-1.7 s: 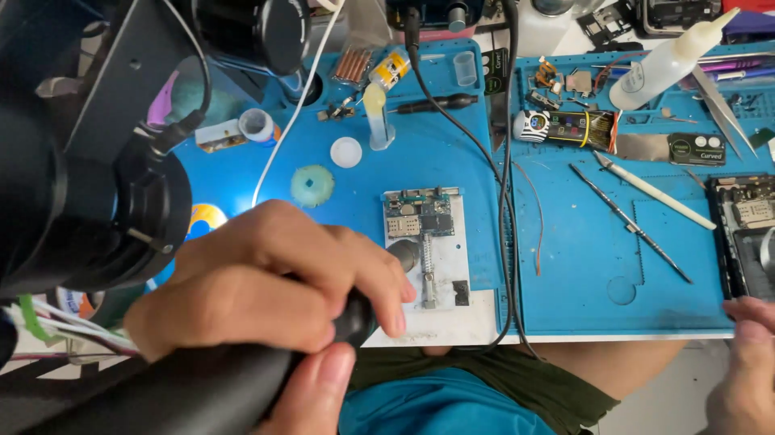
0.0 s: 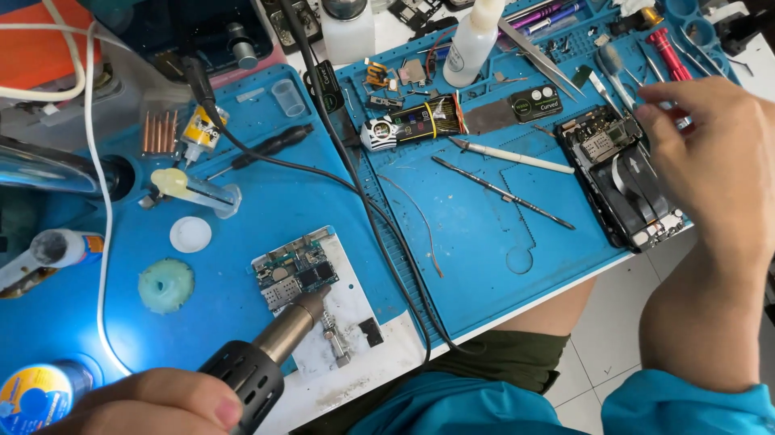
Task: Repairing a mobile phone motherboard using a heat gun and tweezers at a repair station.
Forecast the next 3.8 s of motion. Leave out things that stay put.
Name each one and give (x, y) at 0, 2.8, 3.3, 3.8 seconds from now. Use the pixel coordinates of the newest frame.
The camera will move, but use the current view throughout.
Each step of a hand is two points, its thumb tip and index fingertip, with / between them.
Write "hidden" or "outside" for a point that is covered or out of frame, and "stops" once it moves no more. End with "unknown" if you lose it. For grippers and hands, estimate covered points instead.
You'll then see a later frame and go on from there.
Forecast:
black heat gun with metal nozzle: (242, 377) hidden hidden (116, 400)
right hand: (649, 108)/(642, 96) (689, 141)/(689, 140) (670, 111)/(667, 102) unknown

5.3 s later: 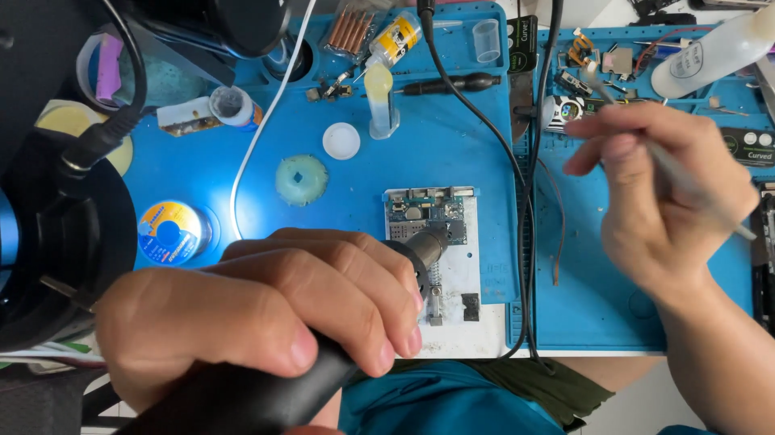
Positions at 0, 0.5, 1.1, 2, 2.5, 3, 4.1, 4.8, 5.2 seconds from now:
black heat gun with metal nozzle: (400, 266) (408, 252) (398, 276) (373, 279) (375, 277) (373, 270) (381, 257) (384, 247) (388, 245)
thin silver metal pry tool: (666, 160) (658, 247) (564, 334) (513, 328) (516, 329) (514, 330) (512, 327) (526, 326) (523, 328)
left hand: (350, 407)/(294, 346) (379, 404)/(320, 318) (328, 393)/(355, 397) (355, 373)/(379, 382) (374, 373)/(385, 381) (354, 395)/(368, 398) (328, 328)/(382, 373) (300, 366)/(332, 356) (311, 363)/(340, 355)
right hand: (616, 138)/(614, 122) (617, 245)/(637, 231) (514, 302)/(527, 298) (481, 305)/(500, 313) (484, 305)/(501, 309) (476, 306)/(494, 308) (477, 305)/(487, 303) (493, 295)/(503, 305) (491, 302)/(503, 308)

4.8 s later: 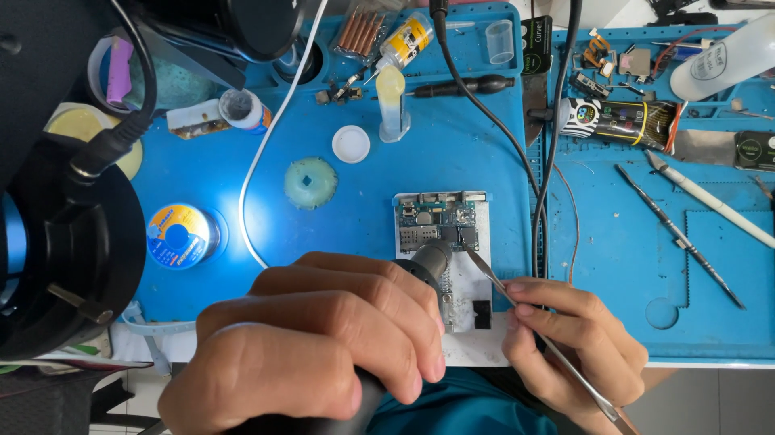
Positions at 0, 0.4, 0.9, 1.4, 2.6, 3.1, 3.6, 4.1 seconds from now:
black heat gun with metal nozzle: (414, 275) (417, 273) (420, 275) (424, 273) (429, 273) (416, 282) (426, 257) (428, 247)
thin silver metal pry tool: (545, 341) (542, 343) (527, 344) (521, 347) (548, 341) (617, 109) (572, 129) (578, 145)
left hand: (332, 418)/(357, 389) (343, 411)/(365, 388) (368, 384)/(382, 395) (350, 395)/(367, 390) (352, 414)/(370, 393) (353, 401)/(382, 407) (384, 347)/(423, 379) (370, 316)/(413, 382)
right hand: (509, 308)/(521, 318) (507, 315)/(521, 322) (490, 320)/(514, 322) (483, 324)/(506, 326) (518, 324)/(550, 319) (574, 160)/(597, 77) (540, 168)/(547, 111) (544, 180)/(564, 147)

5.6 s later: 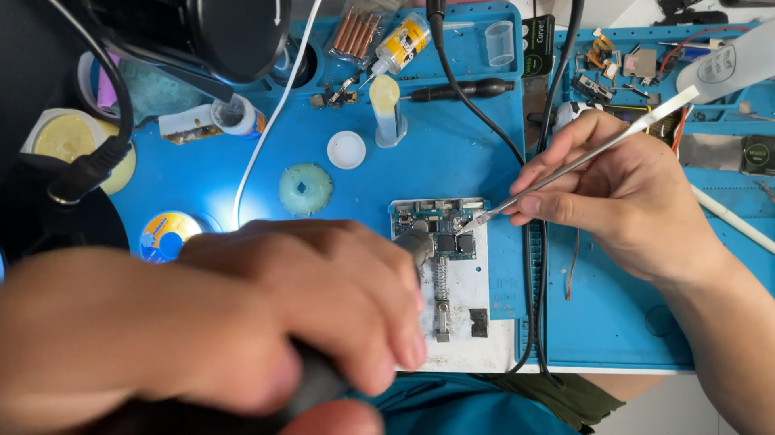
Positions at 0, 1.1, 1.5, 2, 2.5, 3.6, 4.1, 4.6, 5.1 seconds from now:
black heat gun with metal nozzle: (400, 260) (420, 265) (423, 273) (425, 280) (433, 282) (427, 273) (420, 273) stops
thin silver metal pry tool: (578, 162) (583, 162) (593, 158) (595, 159) stops
left hand: (269, 298)/(276, 331) (408, 385)/(327, 413) (422, 392)/(335, 416) (447, 385)/(375, 422) (455, 398)/(436, 397) (454, 391)/(436, 390) (450, 387)/(432, 390) (451, 383)/(430, 389) (446, 391)/(428, 393)
right hand: (532, 207)/(546, 168) (530, 203)/(558, 173) (541, 192)/(573, 166) (543, 193)/(576, 166) (546, 196)/(578, 169) (541, 197)/(573, 172) stops

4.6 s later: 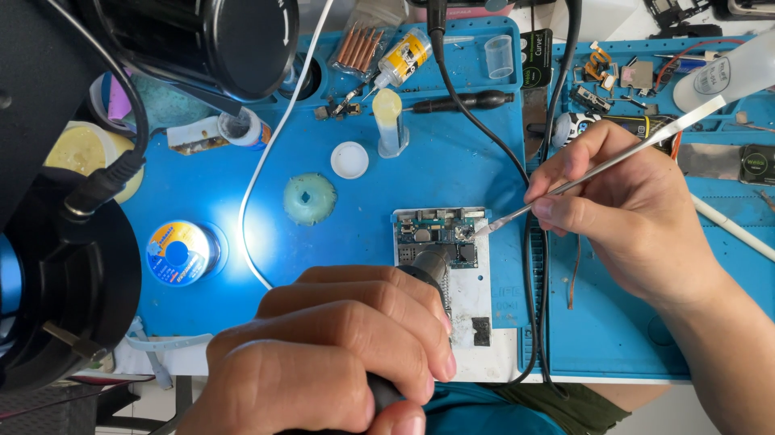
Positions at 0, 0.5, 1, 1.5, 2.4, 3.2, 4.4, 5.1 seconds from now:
left hand: (447, 388)/(426, 395) (442, 396)/(424, 398) (446, 392)/(426, 400) (442, 394)/(427, 406) (450, 396)/(433, 403) (448, 394)/(435, 390) (444, 396)/(433, 401) (439, 396)/(376, 418)

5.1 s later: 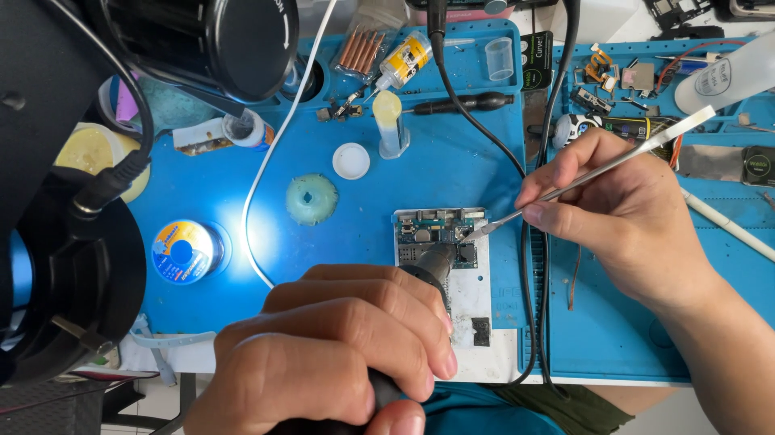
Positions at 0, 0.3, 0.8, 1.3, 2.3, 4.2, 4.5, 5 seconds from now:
black heat gun with metal nozzle: (419, 280) (412, 283) (424, 283) (419, 284) (415, 284) (400, 298) (399, 298) (387, 289)
thin silver metal pry tool: (589, 175) (588, 175) (588, 174) (590, 176) (607, 170) hidden (760, 2) (647, 150)
left hand: (434, 391)/(373, 413) (429, 398)/(365, 416) (447, 393)/(399, 409) (442, 400)/(416, 401) (429, 399)/(369, 417) (363, 391)/(410, 417) (383, 407)/(404, 415) (390, 409)/(384, 409)
right hand: (529, 213)/(559, 187) (529, 212)/(558, 187) (529, 214)/(557, 186) (530, 214)/(558, 188) (543, 204)/(575, 185) unknown

